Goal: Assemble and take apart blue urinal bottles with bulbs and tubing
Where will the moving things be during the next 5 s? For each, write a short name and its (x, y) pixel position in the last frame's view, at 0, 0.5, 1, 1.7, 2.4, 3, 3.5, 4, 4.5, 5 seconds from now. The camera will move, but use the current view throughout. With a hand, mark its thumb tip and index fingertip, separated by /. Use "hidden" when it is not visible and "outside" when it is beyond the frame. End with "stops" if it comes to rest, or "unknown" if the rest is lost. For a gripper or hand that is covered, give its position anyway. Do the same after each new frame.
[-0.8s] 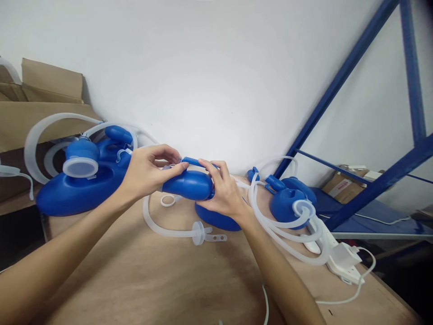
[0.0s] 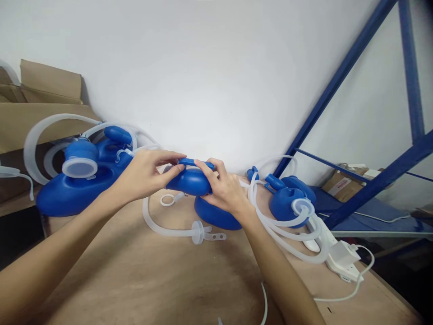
blue funnel cup with handle: (189, 181) (191, 181) (196, 174) (191, 175) (215, 170) (211, 174) (219, 172) (217, 175) (187, 168) (176, 194)
blue urinal bottle: (216, 214) (216, 214) (216, 214) (216, 214) (216, 214) (216, 214) (216, 214) (216, 214) (216, 214) (224, 204)
translucent round lid: hidden hidden (177, 162) (163, 184) (154, 198) stops
white plastic ring: hidden hidden hidden (169, 167) (169, 167) (188, 172) (169, 186) (175, 204) stops
left hand: (185, 167)/(187, 159) (187, 164)/(182, 166) (188, 162)/(183, 157) unknown
right hand: (205, 187)/(192, 162) (202, 189)/(196, 160) (208, 184)/(201, 154) (198, 186)/(201, 156) (218, 184)/(221, 154) (220, 189)/(211, 160) (227, 187)/(220, 159) (221, 191)/(217, 163) (210, 191)/(210, 162) (215, 193)/(216, 178)

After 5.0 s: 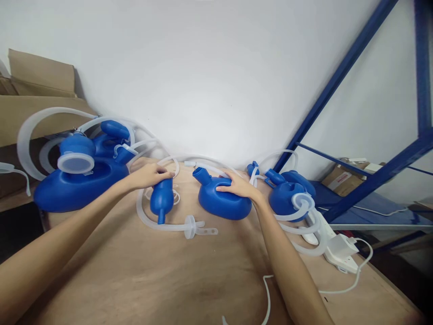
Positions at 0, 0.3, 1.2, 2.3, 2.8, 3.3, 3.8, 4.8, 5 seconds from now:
blue funnel cup with handle: (175, 189) (170, 202) (188, 200) (177, 224) stops
blue urinal bottle: (225, 199) (224, 199) (225, 200) (228, 197) (224, 197) (223, 199) (219, 204) stops
white plastic ring: (176, 197) (176, 197) (176, 197) (176, 197) (176, 197) (180, 193) (191, 181) (188, 188) (189, 189)
right hand: (215, 188)/(216, 173) (216, 186)/(222, 177) (218, 184)/(222, 171) (223, 183)/(227, 173) (219, 181)/(223, 172) (217, 184)/(221, 175) (219, 176)/(220, 180) (217, 181)/(215, 183) (217, 181)/(216, 183)

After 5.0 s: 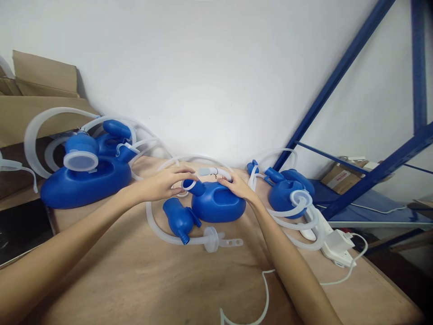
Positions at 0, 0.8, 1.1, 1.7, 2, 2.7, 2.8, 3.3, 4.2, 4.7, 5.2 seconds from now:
translucent tube with cap: (175, 240) (175, 240) (175, 240) (175, 240) (175, 240) (175, 240) (175, 240) (175, 240) (175, 240) (178, 241) (179, 215)
white plastic ring: (189, 184) (188, 187) (188, 187) (190, 185) (189, 183) (174, 179) (165, 185) stops
left hand: (185, 189)/(198, 181) (188, 192)/(196, 189) (189, 191)/(196, 192) (188, 191)/(199, 181) (187, 191)/(197, 179) (175, 186)/(183, 174) (170, 191)/(176, 182) (175, 186)/(182, 165) (160, 219)/(168, 204) unknown
right hand: (217, 178)/(216, 181) (216, 179)/(217, 183) (216, 179)/(217, 183) (217, 180)/(220, 184) (217, 180)/(220, 184) (216, 179)/(219, 182) (216, 179)/(217, 180) (217, 179)/(214, 176) (213, 185)/(213, 181) (224, 171)/(227, 169) (226, 173)/(220, 168)

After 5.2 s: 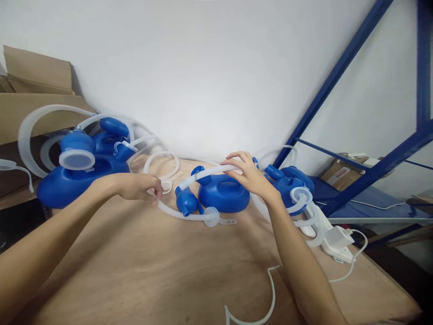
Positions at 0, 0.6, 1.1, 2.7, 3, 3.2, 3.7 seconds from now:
blue urinal bottle: (223, 194) (223, 194) (223, 194) (220, 203) (197, 210) stops
blue urinal bottle: (288, 193) (288, 193) (288, 193) (295, 200) (285, 205) (281, 207) (280, 208)
translucent tube with cap: (177, 214) (192, 173) (196, 143) (187, 175) stops
translucent tube with cap: (306, 242) (306, 242) (306, 242) (287, 231) (269, 241) (264, 242) (261, 240)
left hand: (154, 202)/(159, 201) (171, 163)/(169, 170) (189, 147)/(189, 143) (202, 203)/(205, 189) (163, 205)/(176, 185) (170, 180)/(174, 175) (157, 200)/(164, 195)
right hand: (225, 170)/(219, 166) (227, 166)/(215, 163) (227, 137)/(222, 132) (275, 187)/(276, 190) (269, 206)/(259, 190) (270, 202)/(261, 190) (264, 196)/(263, 195)

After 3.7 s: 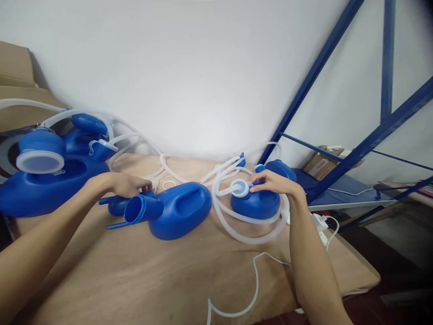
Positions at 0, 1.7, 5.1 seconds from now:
blue urinal bottle: (177, 210) (177, 210) (158, 214)
blue urinal bottle: (256, 201) (248, 210) (266, 200)
translucent tube with cap: (237, 235) (240, 249) (240, 258)
left hand: (140, 200)/(148, 194) (225, 185)/(220, 186) (175, 206)/(174, 182)
right hand: (248, 190)/(249, 189) (233, 207)/(220, 193) (256, 188)/(263, 187)

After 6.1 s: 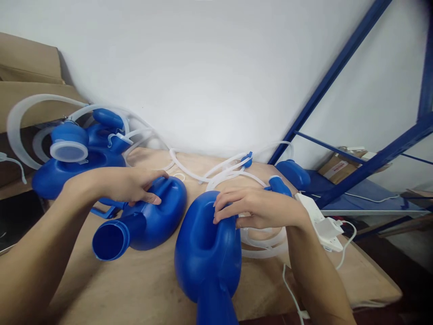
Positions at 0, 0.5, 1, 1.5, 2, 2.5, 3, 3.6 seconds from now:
blue funnel cup with handle: (110, 204) (116, 198) (109, 182) (127, 144) (170, 175) (159, 168) (156, 169) (152, 167)
blue urinal bottle: (208, 248) (205, 230) (205, 219) (204, 220) (204, 221) (203, 221) (200, 233) (199, 234)
left hand: (162, 199)/(167, 180) (104, 206)/(121, 190) (108, 188)/(112, 169) (144, 158)/(124, 129) (165, 180)/(177, 164) (160, 175)/(163, 156) (156, 179)/(158, 153) (146, 174)/(153, 155)
right hand: (228, 226)/(211, 229) (213, 202)/(189, 208) (210, 196)/(193, 197) (207, 202)/(188, 195) (204, 202)/(185, 191) (204, 201)/(186, 192) (201, 204)/(162, 197) (194, 202)/(153, 204)

